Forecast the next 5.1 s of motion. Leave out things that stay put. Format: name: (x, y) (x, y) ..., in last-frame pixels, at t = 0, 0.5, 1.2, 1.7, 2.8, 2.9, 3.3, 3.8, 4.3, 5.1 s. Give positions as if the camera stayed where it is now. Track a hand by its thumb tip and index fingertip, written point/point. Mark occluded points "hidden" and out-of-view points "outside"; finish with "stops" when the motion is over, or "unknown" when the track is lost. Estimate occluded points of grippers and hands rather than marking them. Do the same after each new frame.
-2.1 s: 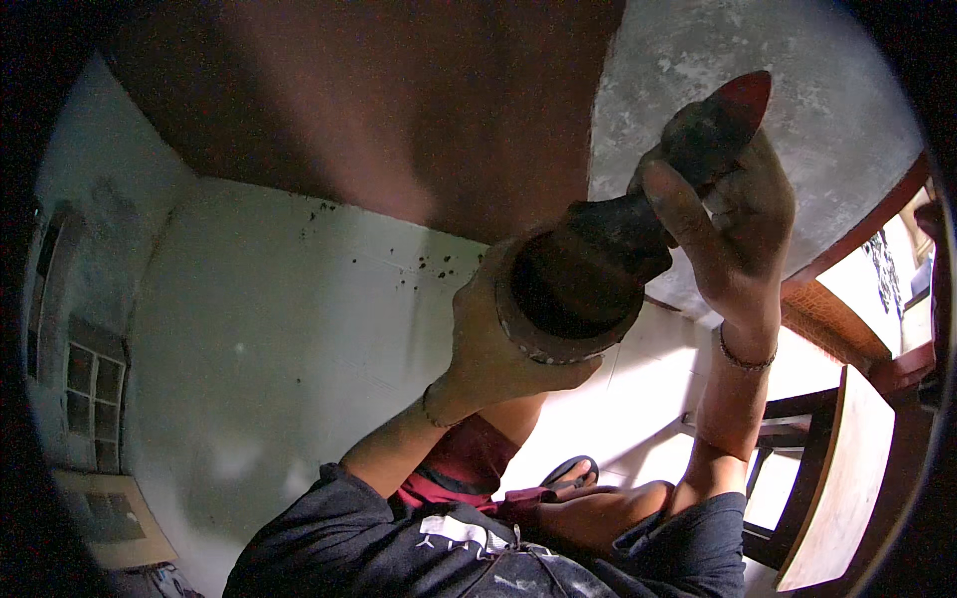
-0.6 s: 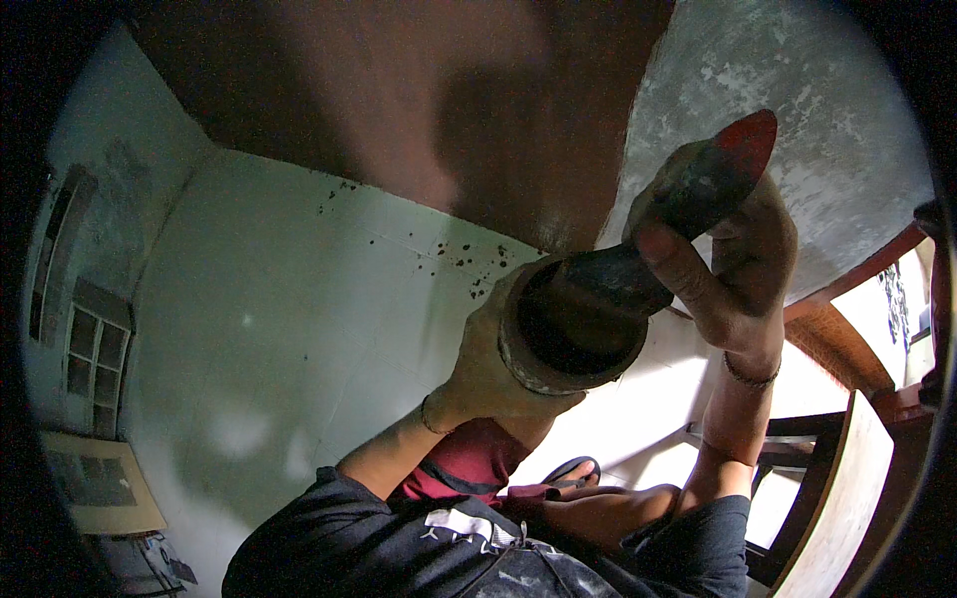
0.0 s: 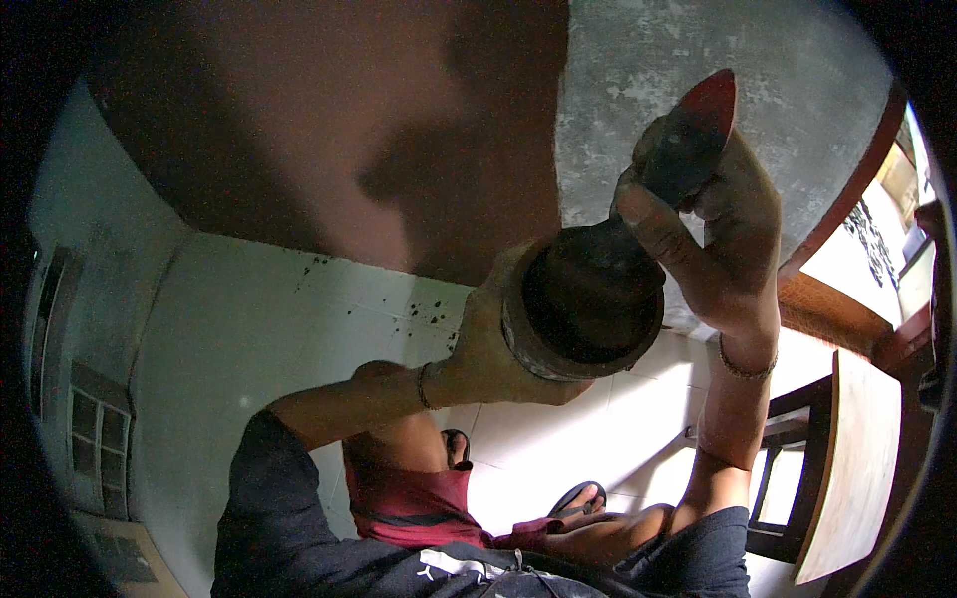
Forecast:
small can of brown paint: (579, 306) (577, 292) (586, 279) (595, 275) (604, 276) stops
wide paintbrush with red-tipped handle: (636, 224) (609, 220) (622, 200) (635, 207) (693, 168) (700, 161) (709, 147) (712, 140) (727, 136) (727, 137)
left hand: (582, 379)/(549, 246) (588, 360)/(575, 238) (586, 359)/(591, 241) (605, 362)/(594, 222) (615, 355)/(598, 226) (613, 355)/(596, 229) (612, 359)/(599, 239) (614, 350)/(603, 239) stops
right hand: (620, 209)/(641, 149) (582, 231)/(601, 194) (609, 215)/(631, 164) (604, 222)/(626, 181) (712, 134)/(744, 103) (723, 121)/(753, 98) (744, 101)/(770, 89) (760, 98)/(776, 86) (788, 107)/(796, 89) (790, 110)/(796, 89)

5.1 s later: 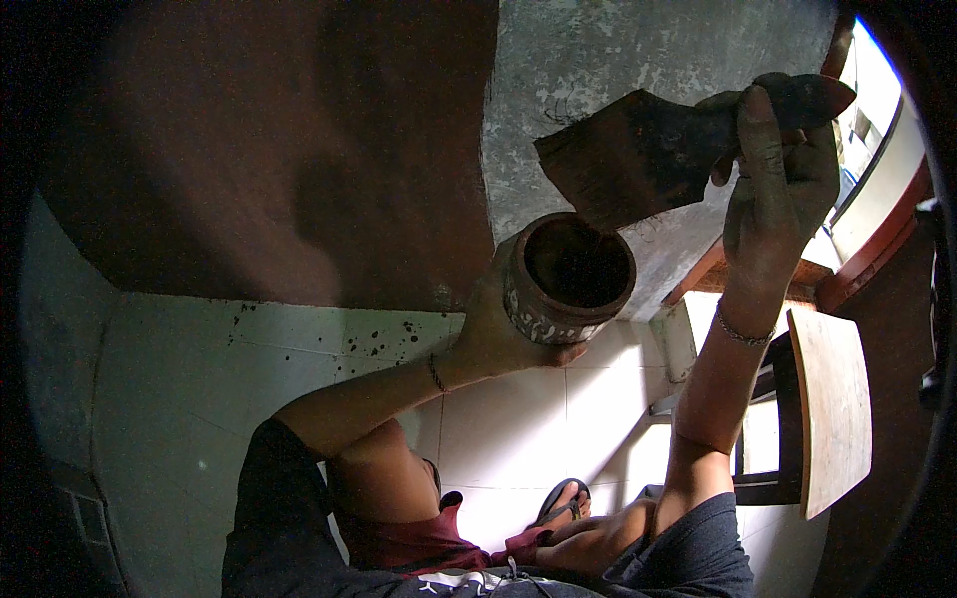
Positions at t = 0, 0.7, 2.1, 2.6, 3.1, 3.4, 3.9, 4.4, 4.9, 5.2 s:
small can of brown paint: (568, 281) (569, 280) (515, 240) (512, 232) (518, 225) (523, 224) (527, 176) (515, 151) (456, 199) (424, 211)
wide paintbrush with red-tipped handle: (692, 141) (690, 141) (623, 159) (616, 178) (627, 164) (619, 160) (640, 110) outside outside (547, 213)
left hand: (584, 358)/(558, 251) (583, 363)/(557, 250) (553, 308)/(500, 196) (549, 301)/(497, 194) (552, 294)/(501, 191) (554, 292)/(502, 191) (569, 236)/(504, 153) (551, 201)/(483, 126) (488, 251)/(441, 175) (460, 266)/(397, 187)
right hand: (757, 114)/(759, 92) (752, 103)/(758, 81) (653, 127)/(670, 131) (647, 146)/(645, 137) (645, 148)/(656, 141) (644, 145)/(646, 139) (663, 104)/(652, 99) outside (591, 1)/outside (549, 234)/(536, 221)

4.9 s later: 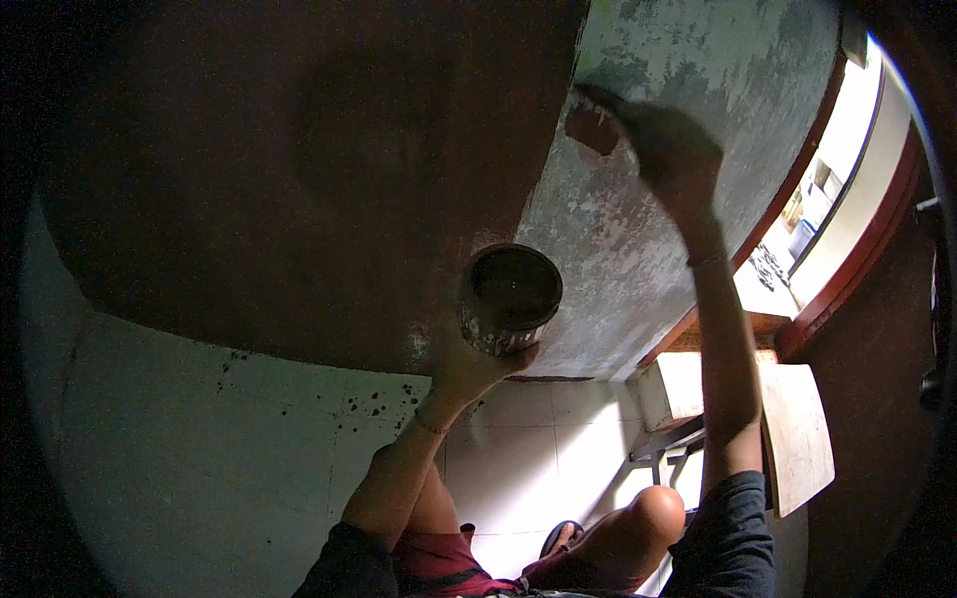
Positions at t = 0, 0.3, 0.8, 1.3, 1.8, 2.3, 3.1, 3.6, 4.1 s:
small can of brown paint: (510, 299) (482, 307) (451, 305) (437, 309) (431, 312) (431, 312) (438, 318) (438, 316) (452, 318)
wide paintbrush with red-tipped handle: (621, 114) (558, 300) (601, 186) (596, 198) (533, 350) (525, 354) (531, 345) (550, 299) (616, 85)
left hand: (536, 344)/(495, 276) (512, 355)/(457, 283) (492, 352)/(424, 280) (478, 360)/(407, 289) (472, 364)/(397, 291) (470, 368)/(393, 295) (475, 375)/(397, 294) (481, 375)/(406, 298) (495, 366)/(416, 285)
right hand: (630, 136)/(625, 113) (558, 317)/(549, 307) (596, 211)/(592, 193) (593, 223)/(588, 205) (532, 363)/(525, 349) (521, 369)/(518, 358) (529, 362)/(524, 352) (541, 311)/(542, 295) (630, 105)/(614, 81)

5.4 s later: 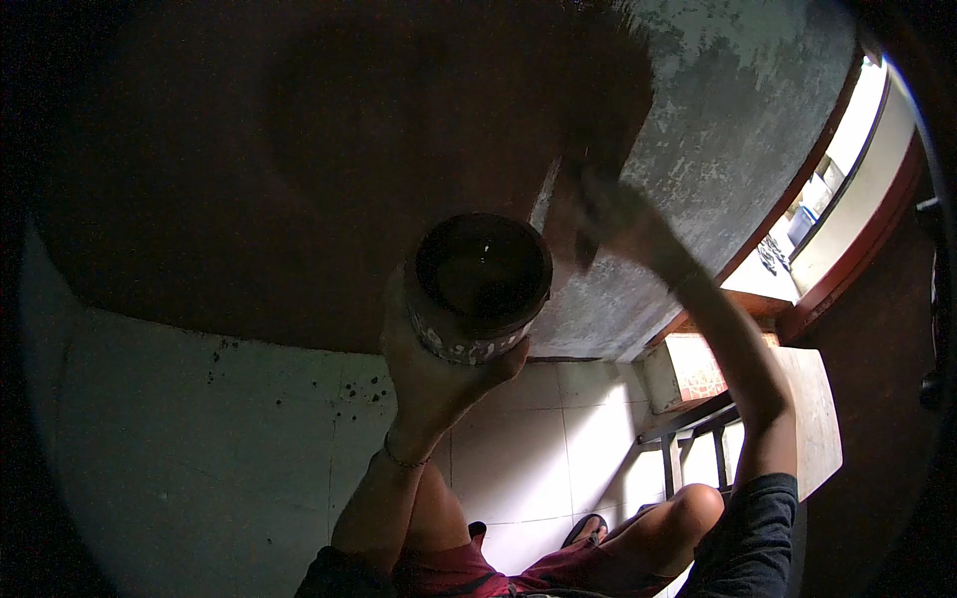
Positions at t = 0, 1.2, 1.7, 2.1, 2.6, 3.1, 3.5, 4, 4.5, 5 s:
small can of brown paint: (477, 289) (428, 258) (439, 262) (438, 262) (436, 260) stops
wide paintbrush with red-tipped handle: (585, 194) (534, 306) (551, 260) (561, 243) (553, 281) (527, 299) (551, 262) (562, 214) (547, 276) (529, 305)
left hand: (524, 346)/(429, 252) (482, 321)/(382, 231) (488, 330)/(386, 244) (484, 325)/(383, 245) (489, 329)/(388, 237) (486, 326)/(392, 242) (485, 327)/(388, 237) (481, 330)/(386, 243) (485, 333)/(388, 243) (485, 325)/(387, 237)
right hand: (590, 214)/(567, 196) (529, 294)/(528, 260) (553, 280)/(540, 266) (557, 268)/(545, 251) (548, 290)/(540, 276) (530, 302)/(521, 292) (541, 275)/(544, 251) (567, 237)/(556, 227) (541, 291)/(531, 269) (518, 311)/(508, 288)

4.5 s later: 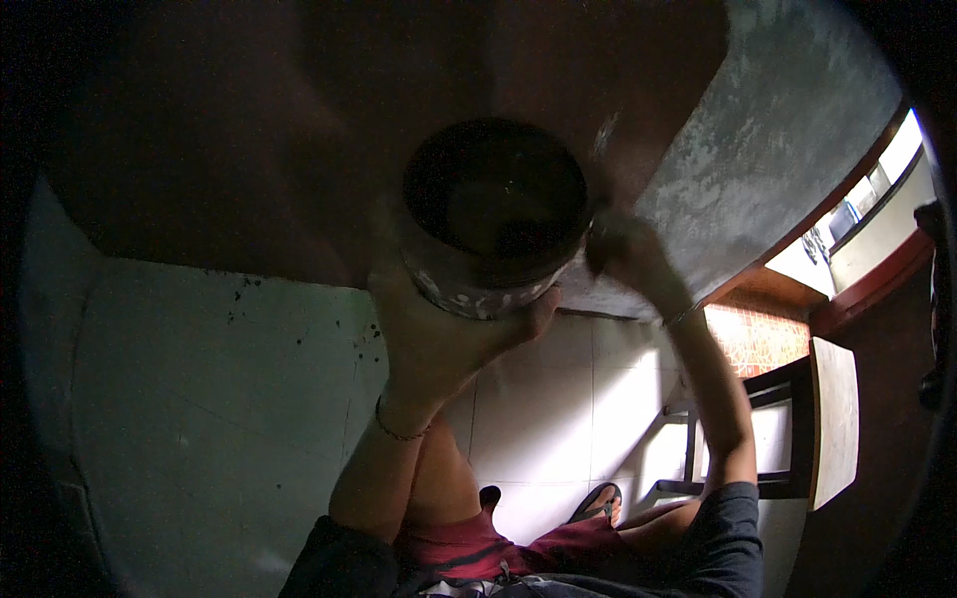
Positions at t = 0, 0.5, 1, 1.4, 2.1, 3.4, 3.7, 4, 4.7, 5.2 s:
small can of brown paint: (492, 217) (492, 217) (496, 214) (493, 219) (503, 217) (497, 217) (506, 216) (590, 233) (692, 294) (686, 294)
wide paintbrush with red-tipped handle: (601, 236) (578, 264) (588, 241) (665, 115) (633, 150) (592, 210) (576, 280) (807, 188) (784, 266) (750, 257)
left hand: (546, 299)/(443, 192) (548, 292)/(443, 186) (550, 296)/(456, 196) (548, 300)/(442, 192) (556, 295)/(449, 189) (555, 300)/(444, 186) (554, 296)/(469, 200) (606, 298)/(554, 208) (692, 340)/(680, 263) (692, 338)/(681, 262)
right hand: (594, 251)/(585, 227) (566, 269)/(558, 244) (569, 249)/(556, 224) (641, 148)/(640, 113) (623, 175)/(620, 144) (588, 228)/(587, 202) (580, 298)/(573, 280) (815, 200)/(825, 183) (768, 278)/(786, 240) (726, 279)/(745, 258)

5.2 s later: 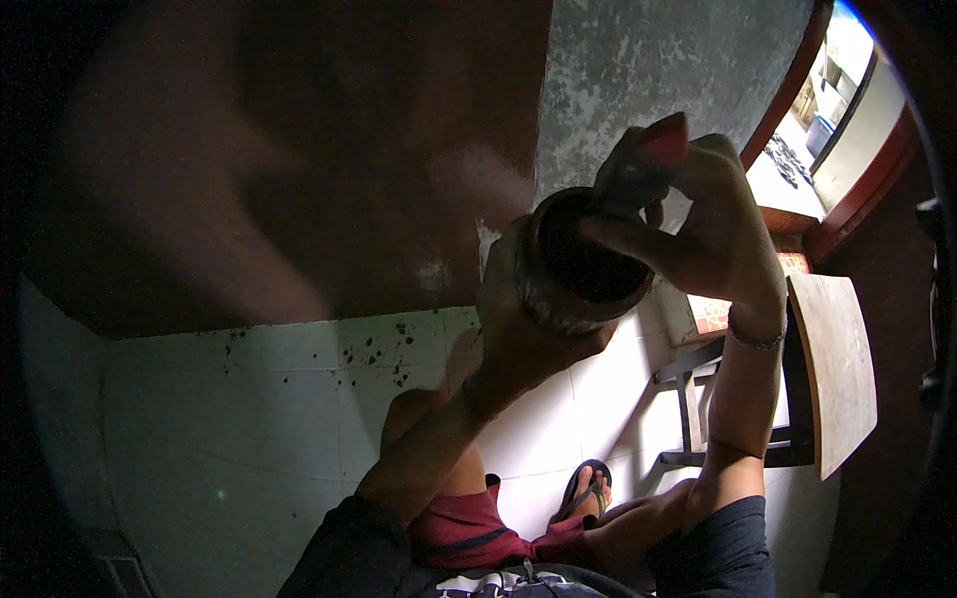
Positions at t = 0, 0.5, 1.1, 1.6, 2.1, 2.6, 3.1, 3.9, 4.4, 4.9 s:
small can of brown paint: (583, 262) (575, 264) (581, 261) (587, 264) (588, 263) (588, 261) (589, 261) (592, 261) (585, 255) (546, 236)
wide paintbrush with red-tipped handle: (624, 199) (670, 172) (705, 129) (715, 109) (719, 105) (721, 103) (729, 99) (734, 98) (713, 114) (660, 144)
left hand: (609, 309)/(562, 227) (597, 317)/(556, 246) (562, 331)/(584, 299) (604, 320)/(564, 241) (612, 329)/(558, 246) (612, 327)/(561, 248) (612, 326)/(568, 254) (604, 332)/(571, 254) (598, 327)/(553, 245) (585, 285)/(509, 201)
right hand: (597, 236)/(614, 203) (662, 169)/(677, 143) (749, 112)/(765, 71) (760, 103)/(777, 62) (763, 97)/(779, 59) (766, 94)/(781, 59) (779, 97)/(791, 60) (780, 94)/(789, 57) (731, 85)/(747, 64) (674, 100)/(705, 128)

